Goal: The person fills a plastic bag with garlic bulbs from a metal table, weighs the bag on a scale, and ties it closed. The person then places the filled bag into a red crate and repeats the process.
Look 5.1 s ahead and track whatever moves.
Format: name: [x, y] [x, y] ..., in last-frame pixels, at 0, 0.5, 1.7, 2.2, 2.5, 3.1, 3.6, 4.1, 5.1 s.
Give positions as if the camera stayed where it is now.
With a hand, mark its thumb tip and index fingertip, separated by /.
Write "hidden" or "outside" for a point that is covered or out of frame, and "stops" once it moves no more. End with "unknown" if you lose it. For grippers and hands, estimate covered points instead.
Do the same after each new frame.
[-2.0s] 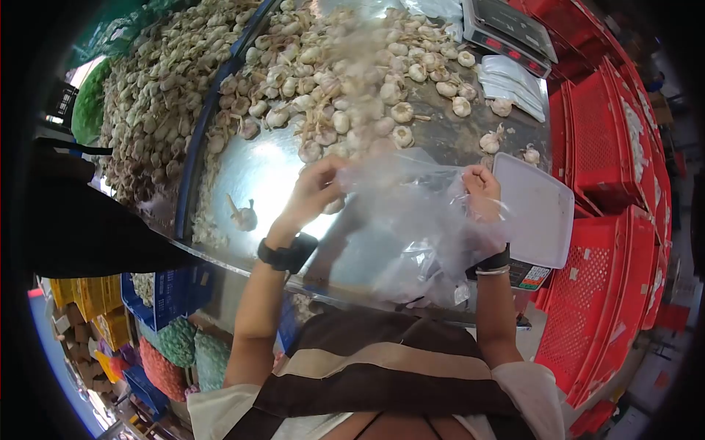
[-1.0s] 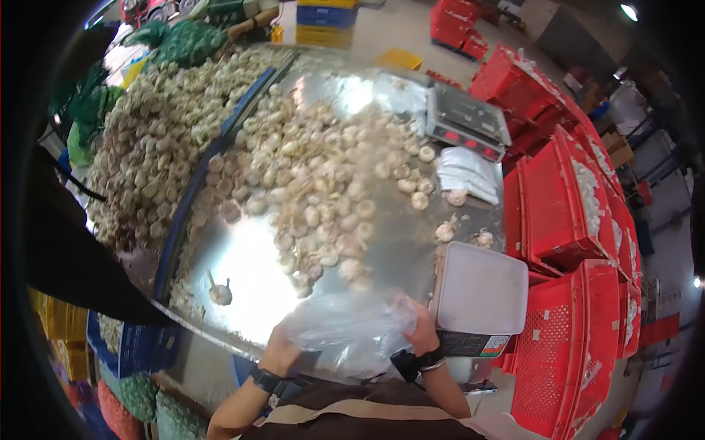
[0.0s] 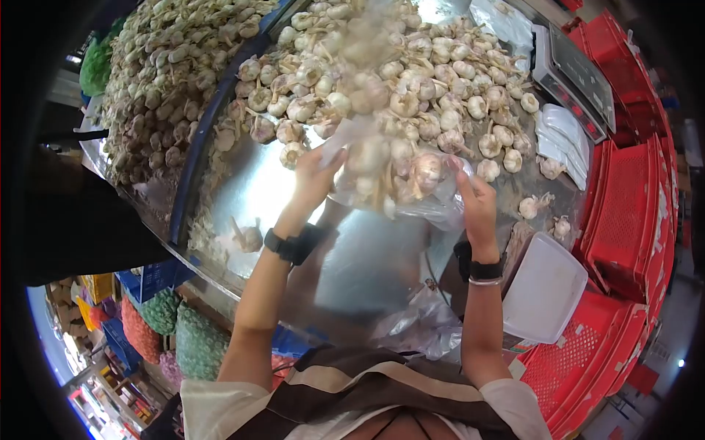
clear plastic bag of garlic: [397, 178] [503, 279] [569, 339] [571, 357] [571, 360] [552, 325] [567, 350] [558, 345] [609, 397]
left hand: [348, 156]/[349, 154] [468, 242]/[472, 205] [586, 332]/[591, 313] [579, 349]/[585, 338] [581, 343]/[584, 345] [528, 324]/[536, 320] [576, 339]/[578, 332] [561, 336]/[570, 338] [519, 366]/[519, 363]
right hand: [459, 175]/[452, 163] [583, 273]/[573, 261] [588, 339]/[595, 334] [589, 353]/[593, 346] [591, 353]/[589, 347] [585, 317]/[588, 307] [586, 340]/[588, 335] [573, 321]/[571, 323] [612, 411]/[611, 407]

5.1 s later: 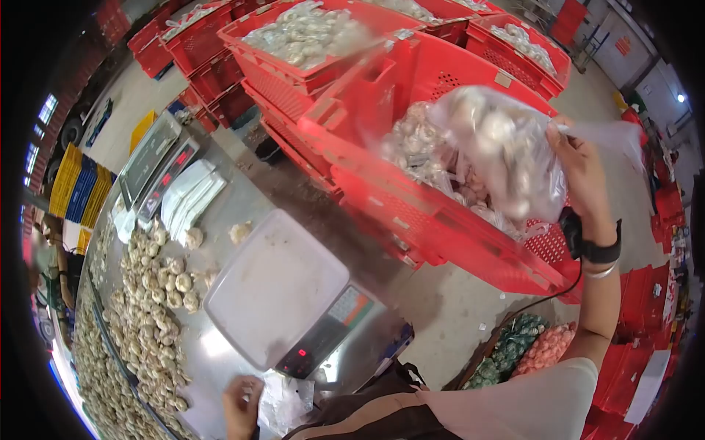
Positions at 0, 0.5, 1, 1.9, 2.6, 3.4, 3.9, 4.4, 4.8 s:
clear plastic bag of garlic: [501, 148] [425, 152] hidden hidden hidden hidden hidden hidden hidden
clear plastic bag of garlic: [286, 401] [280, 404] [242, 402] [199, 424] [192, 380] [191, 372] [216, 419] [267, 404] [273, 404]
left hand: [263, 391]/[260, 389] [268, 408]/[268, 406] [212, 420]/[219, 406] outside [154, 381]/[153, 375] [157, 385]/[154, 380] outside [230, 439]/[243, 436] outside
right hand: [545, 135]/[536, 134] [451, 166]/[446, 170] [371, 213]/[360, 205] [161, 306]/[161, 300] [150, 317]/[148, 309] [156, 334]/[153, 329] [176, 390]/[169, 376] [214, 414]/[215, 404] [220, 411]/[224, 405]

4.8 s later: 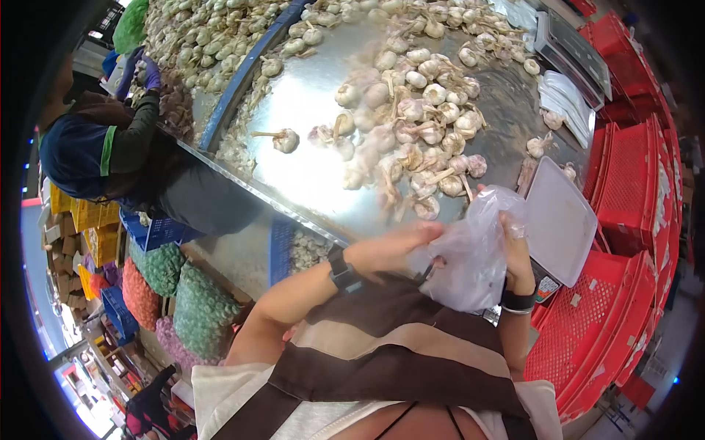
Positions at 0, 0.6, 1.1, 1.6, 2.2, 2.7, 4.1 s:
clear plastic bag of garlic: [471, 253] [461, 246] [414, 252] [424, 246] [420, 145] [416, 102] [382, 102]
left hand: [437, 228]/[447, 252] [440, 240]/[438, 217] [343, 236]/[335, 221] [371, 213]/[391, 209] [371, 112]/[382, 118] [405, 102]/[403, 80] [313, 116]/[324, 108]
right hand: [499, 211]/[484, 204] [512, 229]/[510, 228] [495, 246]/[496, 255] [477, 227]/[467, 228] [476, 124]/[469, 130] [448, 126]/[444, 106] [420, 87]/[420, 71]

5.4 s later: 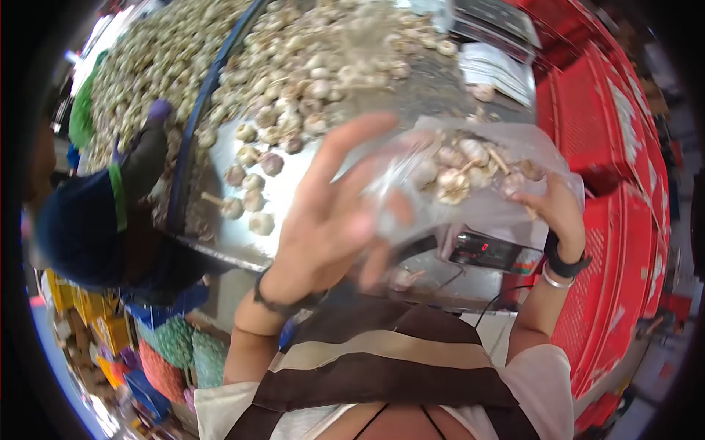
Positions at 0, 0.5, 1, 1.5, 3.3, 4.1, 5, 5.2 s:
clear plastic bag of garlic: [463, 176] [546, 202] [556, 212] [548, 202] [583, 230] [564, 225] [543, 212] [536, 208]
left hand: [376, 217]/[373, 113] [532, 194]/[534, 147] [520, 206]/[513, 193] [528, 195]/[522, 193] [574, 208]/[572, 201] [558, 195]/[573, 196] [550, 226]/[564, 216] [536, 225]/[559, 222]
right hand: [516, 195]/[530, 174] [558, 226]/[569, 200] [565, 231]/[600, 224] [513, 231]/[527, 203] [600, 204]/[605, 197] [579, 193]/[567, 188] [550, 212]/[549, 201] [548, 200]/[545, 192]

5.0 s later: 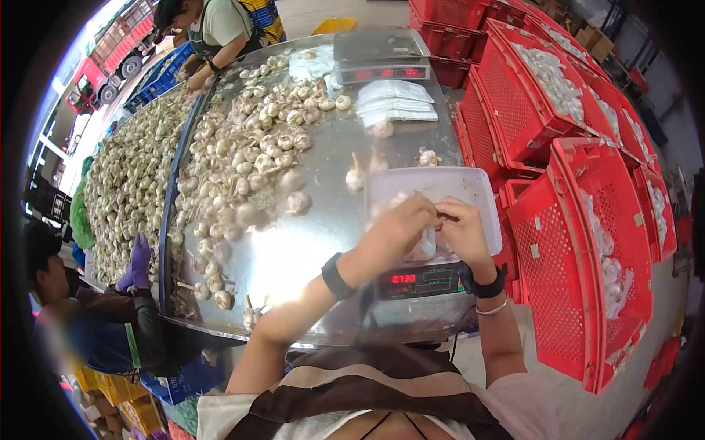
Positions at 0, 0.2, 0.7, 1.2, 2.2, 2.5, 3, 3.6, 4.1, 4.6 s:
clear plastic bag of garlic: [416, 225] [412, 225] [423, 227] [572, 240] hidden hidden hidden hidden hidden hidden
folded bundle of plastic bags: hidden hidden hidden hidden [396, 118] [396, 118] [388, 115] [417, 118] [394, 124] [302, 139]
left hand: [424, 237]/[433, 221] [411, 242]/[432, 230] [393, 258]/[402, 257] [462, 154]/[473, 143] [352, 202]/[356, 182] [291, 193]/[293, 179] [340, 251]/[345, 235] [276, 226]/[273, 208] [287, 177]/[284, 157] [191, 212]/[186, 214]
right hand: [435, 221]/[428, 211] [435, 209]/[428, 203] [457, 201]/[458, 200] [598, 260]/[599, 255] [478, 160]/[473, 150] [432, 131]/[426, 118] [415, 123]/[410, 114] [433, 109]/[436, 108] [401, 129]/[400, 120] [301, 139]/[289, 124]

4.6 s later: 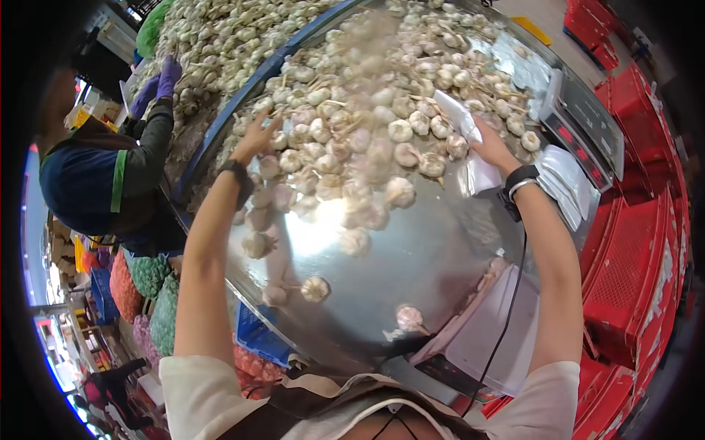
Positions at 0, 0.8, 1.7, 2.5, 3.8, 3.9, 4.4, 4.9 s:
folded bundle of plastic bags: [471, 143] [447, 204] [297, 254] [410, 313] [471, 227] [472, 224] [472, 213] [539, 195]
empty clear plastic bag: hidden hidden hidden hidden [221, 287] [218, 289] [226, 282] [215, 259]
left hand: [282, 115]/[275, 109] [255, 191]/[258, 179] [296, 253]/[333, 243] [377, 275]/[395, 273] [185, 293]/[204, 282] [164, 292]/[186, 282] [169, 261]/[191, 248] [175, 242]/[197, 232]
right hand: [473, 144]/[472, 115] [460, 209]/[461, 183] [400, 434]/[402, 428] [425, 328]/[425, 307] [371, 255]/[374, 217] [397, 242]/[403, 199] [441, 201]/[461, 188] [629, 171]/[621, 168]

